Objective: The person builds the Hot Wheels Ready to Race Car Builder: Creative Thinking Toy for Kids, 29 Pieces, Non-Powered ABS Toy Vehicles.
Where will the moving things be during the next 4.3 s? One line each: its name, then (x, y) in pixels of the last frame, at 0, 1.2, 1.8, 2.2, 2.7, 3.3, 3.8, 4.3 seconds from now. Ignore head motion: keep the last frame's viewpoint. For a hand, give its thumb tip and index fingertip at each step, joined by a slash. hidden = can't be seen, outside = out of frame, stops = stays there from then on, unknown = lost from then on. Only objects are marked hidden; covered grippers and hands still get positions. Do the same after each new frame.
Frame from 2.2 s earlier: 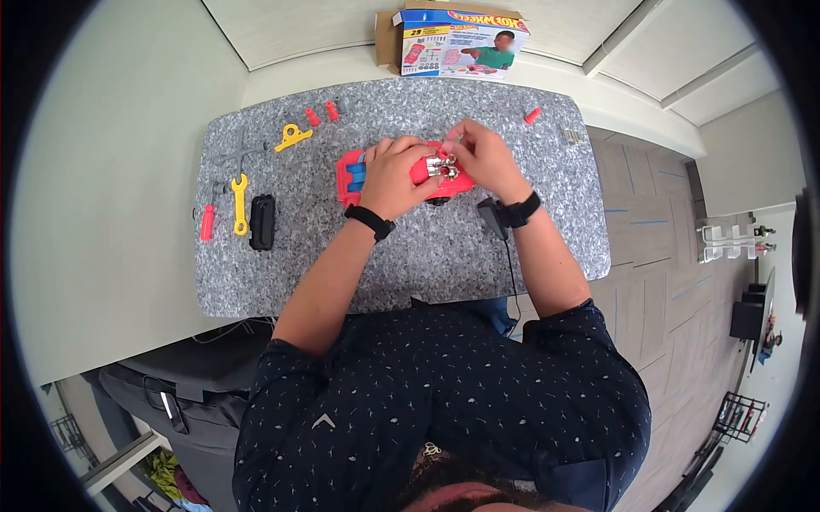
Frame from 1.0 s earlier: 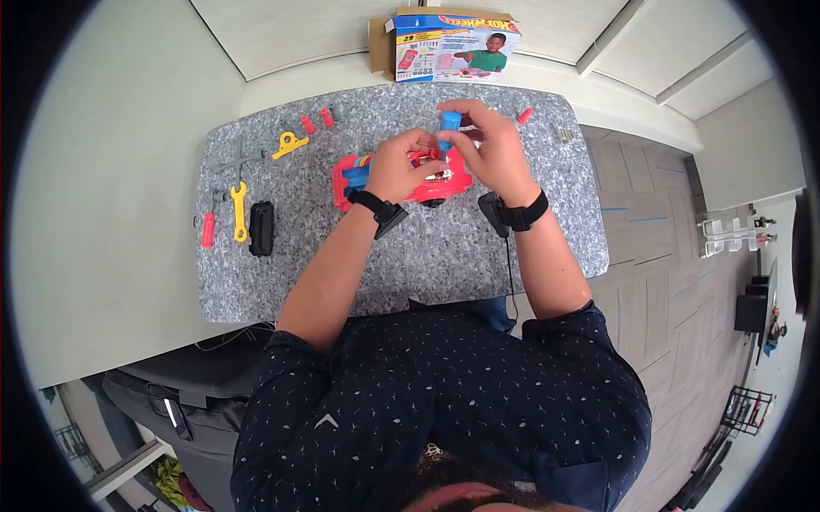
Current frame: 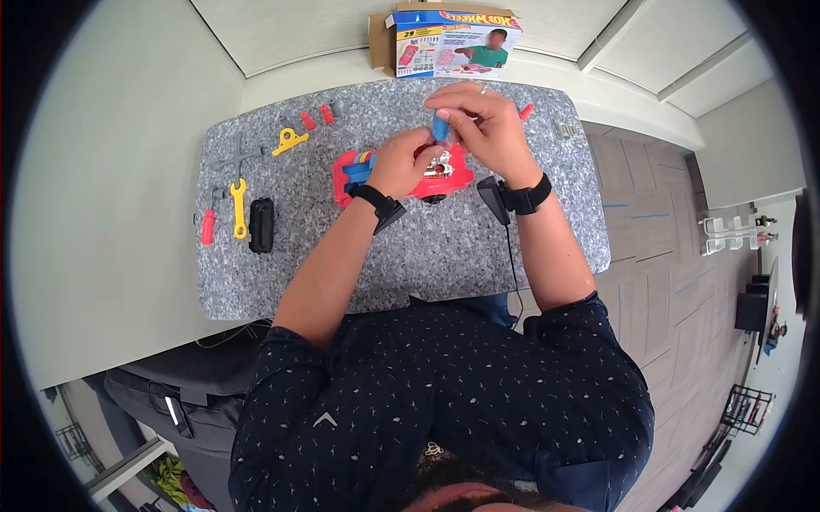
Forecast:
blue toy screwdriver: (439, 129) (434, 117) (452, 115) (520, 124) (490, 139) (475, 127) (444, 141) (441, 139)
red plastic screw: (527, 111) (527, 111) (527, 111) (529, 108) (460, 129) (442, 164) hidden hidden
left hand: (442, 151)/(435, 146) (437, 154)/(438, 148) (436, 157)/(436, 148) (439, 159)/(444, 148) (449, 182)/(443, 150) (451, 181)/(444, 150) (445, 169)/(436, 154) (443, 169)/(441, 157)
right hand: (427, 119)/(439, 106) (430, 113)/(441, 98) (441, 110)/(448, 108) (518, 130)/(517, 106) (463, 135)/(459, 139) (497, 107)/(471, 86) (442, 138)/(432, 116) (443, 135)/(432, 111)

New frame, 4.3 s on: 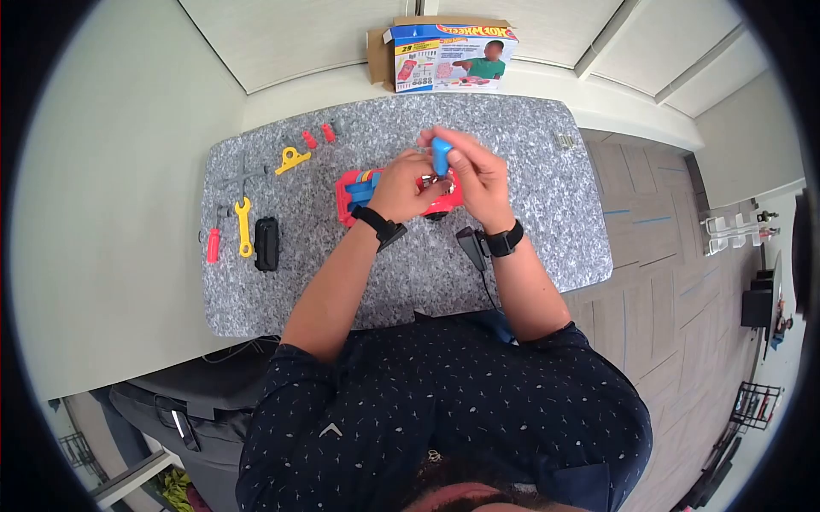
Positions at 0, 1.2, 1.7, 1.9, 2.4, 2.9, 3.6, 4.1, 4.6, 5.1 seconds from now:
blue toy screwdriver: (441, 159) (443, 160) (445, 158) (447, 160) (451, 157) (449, 156) (467, 150) (559, 140) (516, 164) (502, 174)
chrome toy engine piece: (565, 143) (565, 143) (565, 143) (565, 143) (565, 143) (565, 143) (565, 143) (528, 151) (488, 160) (360, 188)
left hand: (443, 186)/(441, 175) (447, 186)/(443, 180) (447, 188)/(446, 180) (447, 190)/(447, 180) (447, 188)/(442, 182) (442, 191)/(442, 179) (444, 193)/(449, 178) (446, 192)/(450, 171) (441, 206)/(440, 166) (366, 202)/(361, 166)
right hand: (443, 155)/(432, 130) (436, 153)/(440, 137) (441, 152)/(445, 134) (446, 150)/(446, 135) (447, 154)/(444, 140) (443, 153)/(448, 132) (464, 145)/(472, 125) (552, 144)/(562, 135) (503, 169)/(503, 150) (497, 154)/(491, 139)

